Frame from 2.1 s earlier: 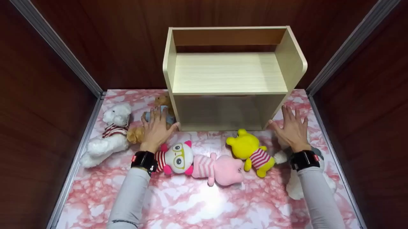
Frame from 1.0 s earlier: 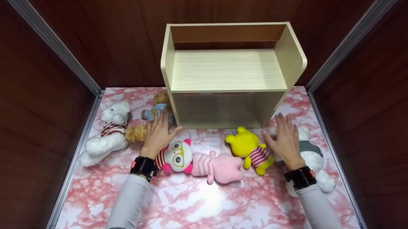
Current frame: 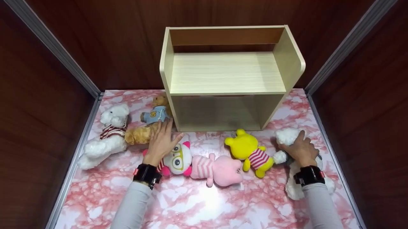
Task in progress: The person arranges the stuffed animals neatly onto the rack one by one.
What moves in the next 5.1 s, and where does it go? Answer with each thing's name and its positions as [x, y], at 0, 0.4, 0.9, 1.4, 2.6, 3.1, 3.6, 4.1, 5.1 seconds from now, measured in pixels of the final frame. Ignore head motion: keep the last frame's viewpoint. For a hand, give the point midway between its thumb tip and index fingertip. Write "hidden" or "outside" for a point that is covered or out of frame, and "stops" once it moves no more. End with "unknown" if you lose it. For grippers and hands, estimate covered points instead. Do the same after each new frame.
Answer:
white teddy bear in green shirt: [302, 156] [300, 154] [284, 145] [266, 139] [231, 131] [226, 128] [222, 130] [222, 130] [235, 115]
left hand: [180, 124] [181, 124] [184, 125] [194, 125] [224, 127] [218, 128] [214, 129] [215, 132] [211, 137]
right hand: [293, 136] [297, 132] [287, 122] [268, 115] [246, 110] [245, 110] unknown

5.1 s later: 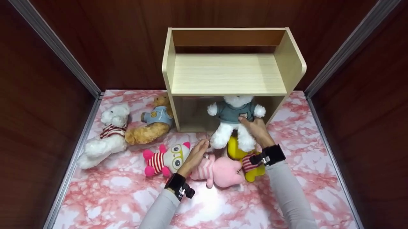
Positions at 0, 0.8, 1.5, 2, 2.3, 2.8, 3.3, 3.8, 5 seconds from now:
white teddy bear in green shirt: [236, 116] [246, 101] [248, 98] [245, 103] stops
left hand: [212, 138] [216, 146] [217, 146] [217, 147] [217, 146] [212, 139] [184, 123] [167, 114] [160, 118]
right hand: [245, 115] [256, 101] [251, 105] [252, 108] [249, 109] [257, 111] [262, 113] [268, 115] [269, 118]

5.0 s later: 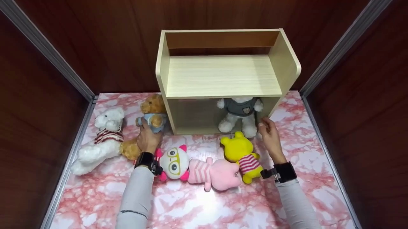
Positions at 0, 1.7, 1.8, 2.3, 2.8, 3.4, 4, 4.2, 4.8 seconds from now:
brown teddy bear in blue shirt: [151, 125] hidden [178, 122] [195, 126] [201, 126] [212, 128] [213, 135] stops
right hand: [265, 119] [246, 117] [244, 117] [241, 126] [232, 128] [242, 121] [239, 113] [238, 110] [237, 109]

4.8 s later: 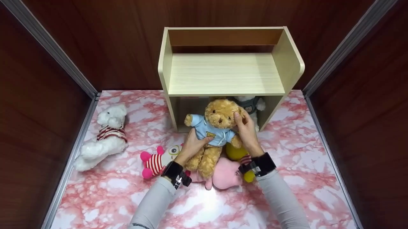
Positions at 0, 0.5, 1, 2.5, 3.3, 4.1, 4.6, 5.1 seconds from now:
brown teddy bear in blue shirt: [212, 133] [205, 126] [207, 116] [212, 101] [218, 101] [218, 102] [210, 114] [210, 114]
left hand: [211, 131] [200, 125] [200, 116] [203, 100] [211, 103] [211, 107] [205, 114] [180, 123]
right hand: [239, 108] [240, 117] [235, 120] [236, 125] [235, 125] [235, 125] [248, 123] [274, 120]

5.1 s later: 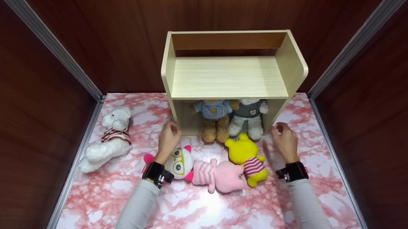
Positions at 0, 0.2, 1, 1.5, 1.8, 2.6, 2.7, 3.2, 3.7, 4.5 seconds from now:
white teddy bear in green shirt: [247, 113] [247, 113] [247, 113] [247, 113] [247, 113] [241, 118] stops
brown teddy bear in blue shirt: [215, 114] [215, 114] [215, 114] [215, 114] [215, 114] [210, 121] [213, 120] [213, 121] [209, 122] [209, 122]
light wooden rack: [229, 86] [230, 86] [222, 91] stops
left hand: [183, 126] [180, 117] [175, 122] [177, 132] [198, 127] [206, 118] [208, 117] [210, 117] [204, 119] [169, 128]
right hand: [278, 124] [276, 120] [268, 126] [271, 127] [254, 127] [237, 130] [237, 130] [238, 129] [242, 127] [260, 126]

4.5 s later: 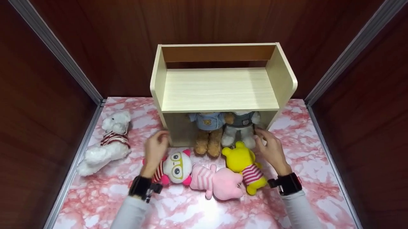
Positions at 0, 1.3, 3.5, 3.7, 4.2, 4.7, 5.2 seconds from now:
white teddy bear in red striped sweater: [113, 142] [112, 146] [200, 139] [206, 138] [222, 145] [219, 149] [209, 148]
left hand: [169, 131] [120, 140] [204, 140] [217, 146] [215, 143] [219, 148] [211, 149]
right hand: [259, 131] [281, 128] [229, 138] [226, 144] [241, 135] [240, 139] [229, 134]

